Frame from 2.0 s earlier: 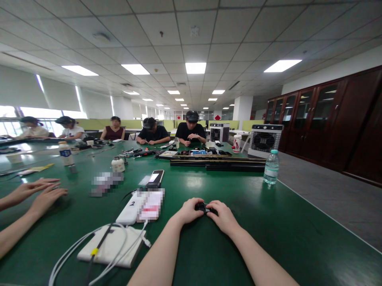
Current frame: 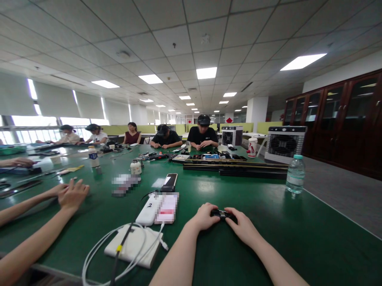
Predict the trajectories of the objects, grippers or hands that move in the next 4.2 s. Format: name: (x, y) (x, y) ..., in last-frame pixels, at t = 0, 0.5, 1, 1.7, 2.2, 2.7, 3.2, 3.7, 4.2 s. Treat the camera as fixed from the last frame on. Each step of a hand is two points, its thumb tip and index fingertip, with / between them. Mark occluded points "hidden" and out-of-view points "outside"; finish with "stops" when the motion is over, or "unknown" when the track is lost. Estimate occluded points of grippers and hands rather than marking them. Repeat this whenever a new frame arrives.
tiny metal part: (222, 213) hidden hidden hidden hidden hidden (225, 208) (234, 202) (238, 202)
right hand: (227, 218)/(223, 210) (224, 219)/(220, 215) (225, 220)/(221, 215) (225, 219)/(222, 215) (225, 219)/(221, 215) (225, 218)/(221, 215) (228, 212)/(224, 208) (234, 205)/(234, 201) (239, 203)/(237, 200)

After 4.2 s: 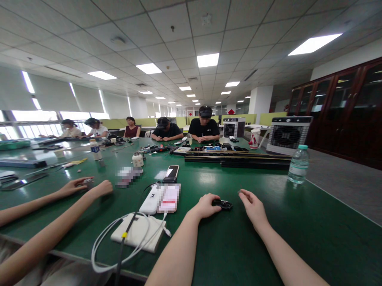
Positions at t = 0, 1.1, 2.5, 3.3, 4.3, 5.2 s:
tiny metal part: (239, 192) (231, 194) hidden hidden hidden hidden
right hand: (240, 193)/(239, 191) (233, 197)/(231, 193) (226, 209)/(222, 205) stops

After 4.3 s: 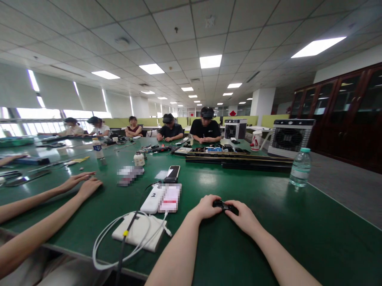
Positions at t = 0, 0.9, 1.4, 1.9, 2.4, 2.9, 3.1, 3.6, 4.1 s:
tiny metal part: hidden hidden (231, 196) (244, 193) (244, 193) (237, 194) (232, 196) hidden hidden
right hand: (227, 211)/(224, 205) (227, 210)/(224, 206) (232, 200)/(231, 195) (245, 194)/(245, 191) (246, 193)/(245, 191) (237, 196)/(236, 193) (234, 198)/(232, 194) (228, 209)/(224, 205) (228, 211)/(222, 207)

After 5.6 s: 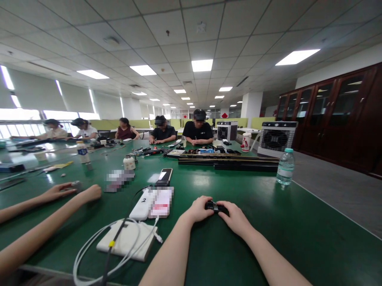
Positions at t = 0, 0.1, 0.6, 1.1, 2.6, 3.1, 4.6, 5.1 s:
tiny metal part: (215, 206) (216, 205) hidden hidden hidden hidden (222, 197) (231, 194)
right hand: (220, 213)/(216, 205) (221, 212)/(216, 204) (220, 211)/(216, 204) (220, 210)/(217, 203) (218, 211)/(214, 208) (219, 213)/(214, 206) (225, 200)/(223, 196) (231, 195)/(231, 192)

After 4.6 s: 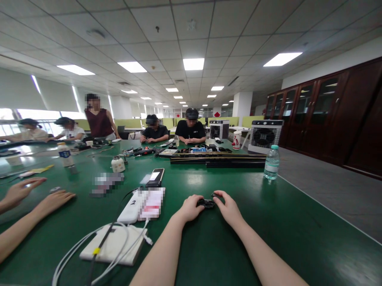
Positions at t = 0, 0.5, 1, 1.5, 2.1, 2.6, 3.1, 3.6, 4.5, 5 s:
tiny metal part: (213, 195) (221, 191) (225, 192) (225, 192) (218, 193) (208, 200) stops
right hand: (215, 197)/(214, 194) (222, 192)/(221, 189) (227, 190)/(226, 189) (228, 190)/(226, 189) (219, 193)/(218, 191) (211, 203)/(208, 200) (210, 208)/(206, 205) (211, 210)/(207, 202) (212, 209)/(208, 204) (212, 209)/(208, 201)

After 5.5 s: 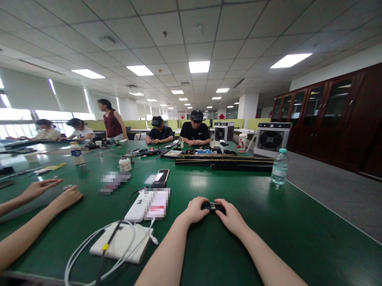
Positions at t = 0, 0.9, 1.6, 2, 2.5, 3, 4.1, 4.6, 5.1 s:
tiny metal part: (213, 205) hidden hidden (216, 200) (225, 195) (227, 196) hidden hidden hidden
right hand: (218, 211)/(214, 202) (216, 213)/(213, 208) (216, 212)/(212, 209) (218, 204)/(216, 199) (225, 197)/(225, 193) (228, 197)/(226, 194) (216, 207)/(212, 204) (215, 211)/(211, 208) (216, 211)/(212, 206)

